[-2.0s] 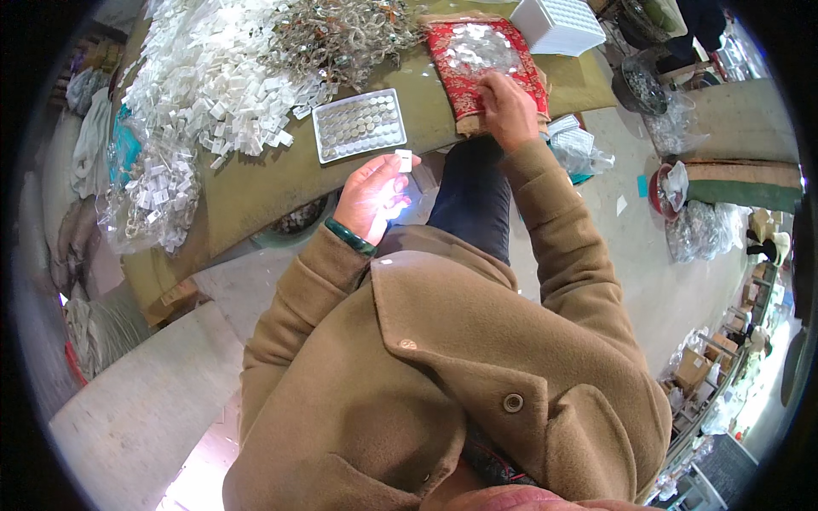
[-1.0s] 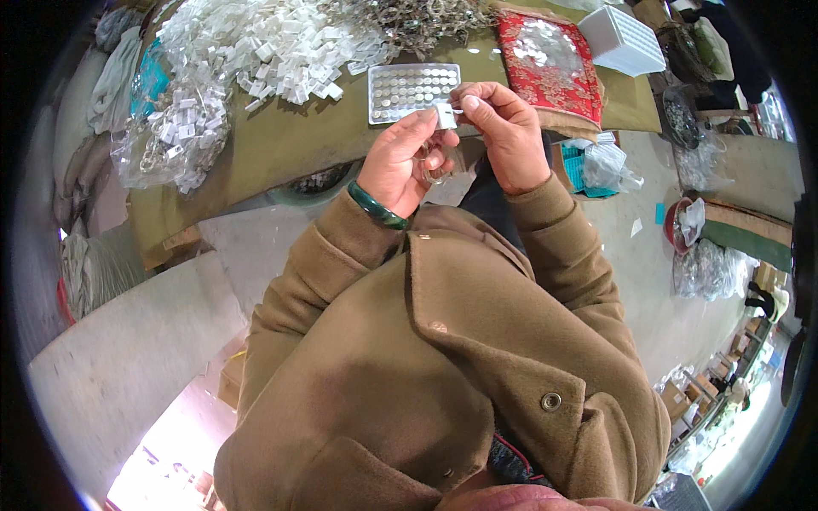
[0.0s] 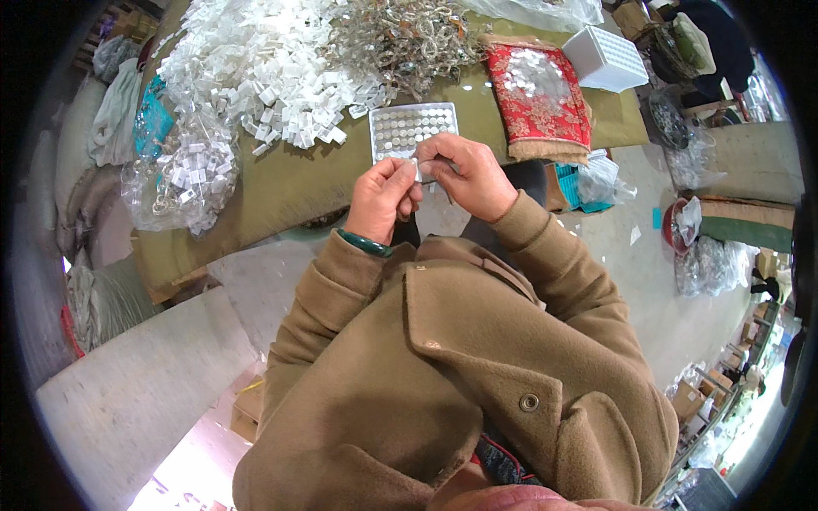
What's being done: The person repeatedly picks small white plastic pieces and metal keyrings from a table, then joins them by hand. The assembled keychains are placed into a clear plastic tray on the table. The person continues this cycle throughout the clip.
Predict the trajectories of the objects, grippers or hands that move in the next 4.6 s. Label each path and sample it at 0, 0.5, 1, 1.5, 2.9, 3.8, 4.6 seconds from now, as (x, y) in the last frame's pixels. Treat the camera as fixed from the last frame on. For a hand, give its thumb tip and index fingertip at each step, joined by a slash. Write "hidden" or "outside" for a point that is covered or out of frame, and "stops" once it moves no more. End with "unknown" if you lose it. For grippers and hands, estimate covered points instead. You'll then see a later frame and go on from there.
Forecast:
white LED keychain with metal clasp: (414, 181) (400, 187) (389, 188) (389, 190) (405, 204) (467, 148) hidden
metal keyring with LED module: hidden hidden hidden hidden (495, 72) (493, 103) (493, 81)
left hand: (408, 165)/(414, 175) (396, 151)/(406, 149) (389, 158)/(398, 153) (386, 156)/(398, 156) (401, 166)/(410, 169) (463, 96)/(481, 109) (486, 90)/(484, 75)
right hand: (431, 167)/(428, 158) (426, 37)/(445, 12) (460, 29)/(437, 14) (477, 3)/outside (508, 75)/(499, 65) (516, 108)/(512, 99) (511, 94)/(510, 82)

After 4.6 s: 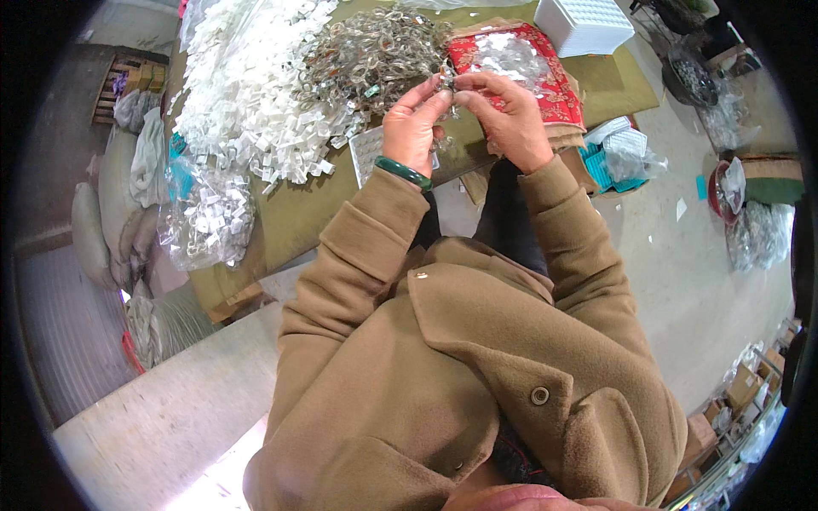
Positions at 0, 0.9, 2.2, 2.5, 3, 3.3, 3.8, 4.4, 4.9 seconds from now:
metal keyring with LED module: (449, 83) (476, 84) (466, 95) (463, 93) (461, 88) (464, 87) (467, 91) (443, 111) (409, 153)
left hand: (444, 94)/(442, 79) (431, 91)/(435, 91) (435, 100)/(433, 98) (437, 97)/(436, 95) (449, 96)/(448, 98) (445, 98)/(440, 87) (445, 93)/(435, 72) (435, 130)/(431, 125) (400, 159)/(400, 153)
right hand: (468, 92)/(465, 78) (490, 83)/(489, 69) (482, 89)/(472, 83) (472, 94)/(464, 81) (473, 90)/(472, 75) (478, 89)/(475, 76) (478, 87)/(476, 74) (460, 98)/(453, 81) (414, 153)/(415, 148)

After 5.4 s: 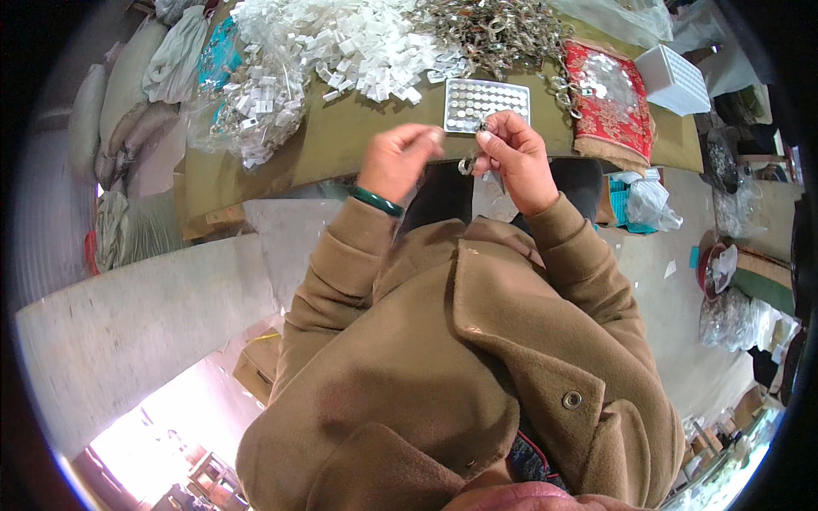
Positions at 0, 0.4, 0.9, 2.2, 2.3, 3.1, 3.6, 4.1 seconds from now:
metal keyring with LED module: (476, 146) (468, 145) (469, 131) (449, 137) (449, 137) (451, 136) (446, 132) (451, 155)
small white plastic housing: hidden (371, 90) (417, 97) (431, 96) (430, 96) (447, 95) (426, 108) (428, 118)
left hand: (434, 135)/(442, 134) (392, 90)/(373, 92) (410, 108)/(403, 98) (431, 119)/(432, 103) (430, 119)/(432, 104) (442, 124)/(438, 103) (429, 122)/(434, 116) (414, 117)/(430, 109)
right hand: (481, 135)/(486, 132) (472, 135)/(478, 135) (467, 113)/(472, 113) (453, 128)/(446, 106) (451, 129)/(443, 108) (455, 124)/(453, 121) (452, 137)/(450, 120) (460, 126)/(464, 117)

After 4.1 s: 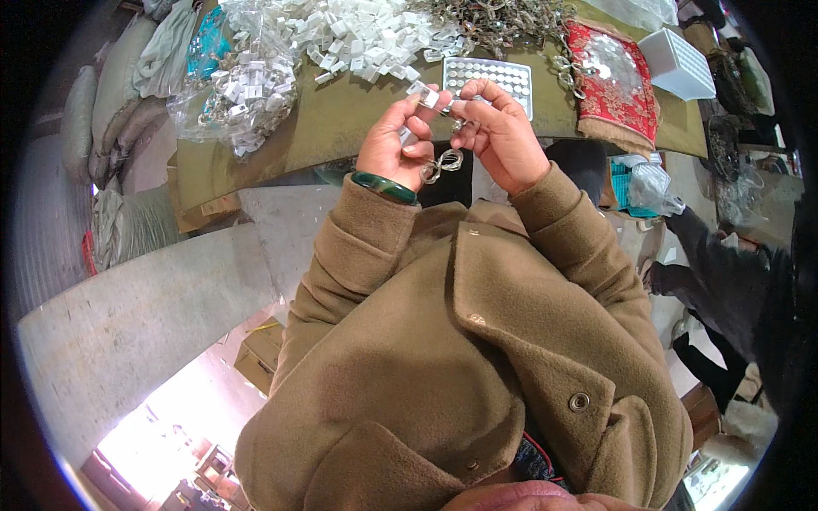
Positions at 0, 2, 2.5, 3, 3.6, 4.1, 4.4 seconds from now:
metal keyring with LED module: (450, 135) (458, 142) (448, 146) (438, 139) (432, 139) (433, 141) (448, 138)
small white plastic housing: (426, 97) (459, 110) (450, 109) (441, 108) (432, 106) (428, 106) (446, 106)
silver button battery: hidden hidden hidden hidden hidden (462, 97) (458, 114)
left hand: (410, 97)/(427, 88) (455, 127)/(465, 117) (445, 127)/(451, 117) (432, 117)/(438, 118) (429, 118)/(436, 118) (427, 118)/(435, 117) (441, 121)/(449, 116)
right hand: (460, 104)/(464, 96) (478, 120)/(483, 113) (466, 126)/(464, 123) (466, 114)/(466, 107) (459, 107)/(464, 105) (465, 99)/(471, 98) (468, 116)/(468, 108)

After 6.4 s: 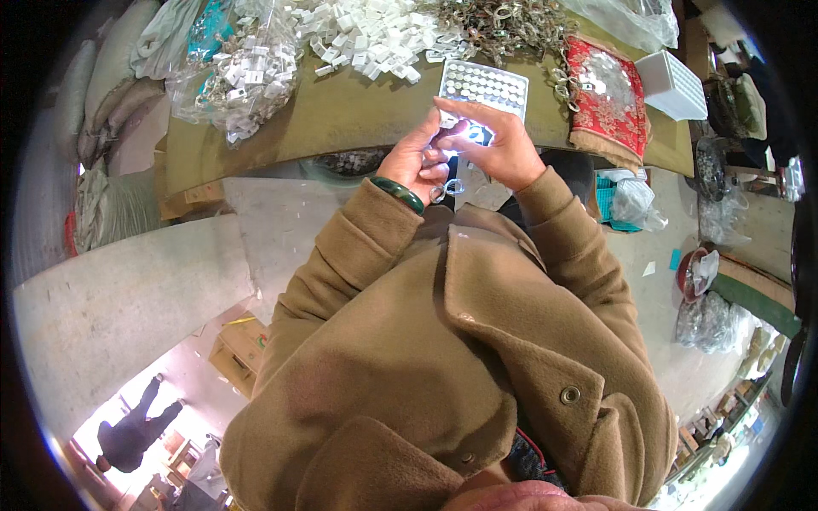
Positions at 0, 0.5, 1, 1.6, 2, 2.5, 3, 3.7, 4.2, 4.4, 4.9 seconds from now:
metal keyring with LED module: (447, 151) (467, 165) (472, 167) (478, 172) (472, 171) (472, 171) (472, 172) (484, 170) (505, 161) (524, 149) (553, 144)
small white plastic housing: (447, 123) (469, 154) (492, 140) (496, 145) (489, 142) (490, 142) (491, 142) (500, 141) (528, 135) (545, 122) (577, 114)
left hand: (431, 113)/(451, 126) (462, 140)/(467, 147) (489, 138)/(503, 145) (495, 141)/(507, 149) (489, 140)/(501, 147) (489, 140)/(502, 147) (490, 137)/(503, 145) (495, 133)/(511, 147) (520, 129)/(531, 136) (536, 117)/(547, 123) (571, 107)/(581, 118)
right hand: (453, 137)/(441, 105) (477, 164)/(476, 138) (625, 125)/(625, 121) (615, 120)/(618, 120) (608, 109)/(608, 99) (588, 111)/(594, 112) (608, 114)/(603, 107) (590, 122)/(591, 120) (603, 117)/(600, 110) (611, 114)/(606, 106) (606, 114)/(600, 111)

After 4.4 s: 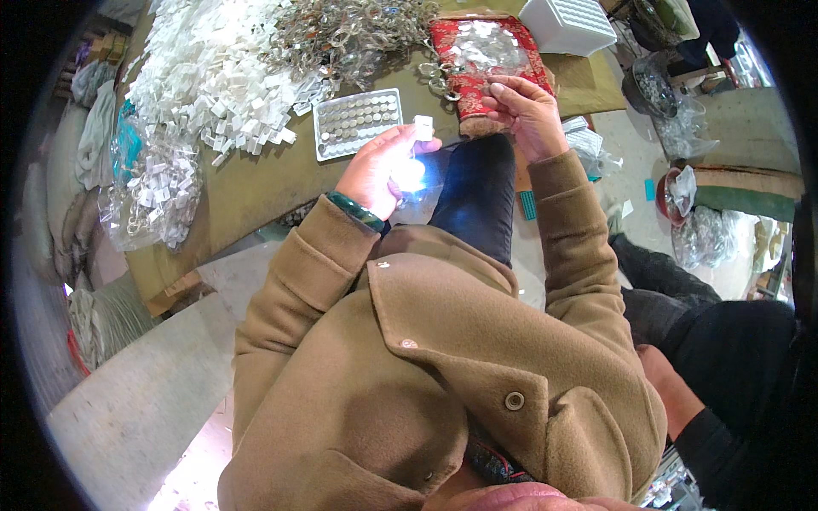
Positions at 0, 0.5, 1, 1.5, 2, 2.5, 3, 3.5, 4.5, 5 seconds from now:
metal keyring with LED module: (409, 166) (430, 151) (416, 160) (392, 173) (177, 168) hidden hidden hidden hidden hidden
small white plastic housing: (422, 129) (446, 108) (434, 116) (407, 139) (169, 145) hidden hidden hidden hidden hidden
small white disc: (488, 84) (464, 98) hidden hidden hidden hidden hidden hidden hidden hidden
tangled metal keyrings: (437, 78) (437, 78) (437, 78) (437, 78) (437, 78) (437, 78) (437, 74) (417, 62) (419, 44) (338, 79)
left hand: (409, 129)/(426, 128) (433, 106)/(454, 109) (426, 114)/(437, 119) (395, 127)/(411, 138) (157, 150)/(166, 125) (121, 193)/(123, 173) (354, 172)/(368, 170) (365, 137)/(377, 136) (365, 100)/(381, 88) (324, 88)/(328, 70)
right hand: (498, 85)/(491, 78) (481, 92)/(473, 92) (449, 114)/(444, 108) (420, 135)/(419, 129) (396, 127)/(391, 120) (463, 67)/(462, 64) (451, 70)/(453, 64) (435, 67)/(423, 52) (431, 41)/(424, 38) (355, 81)/(346, 75)

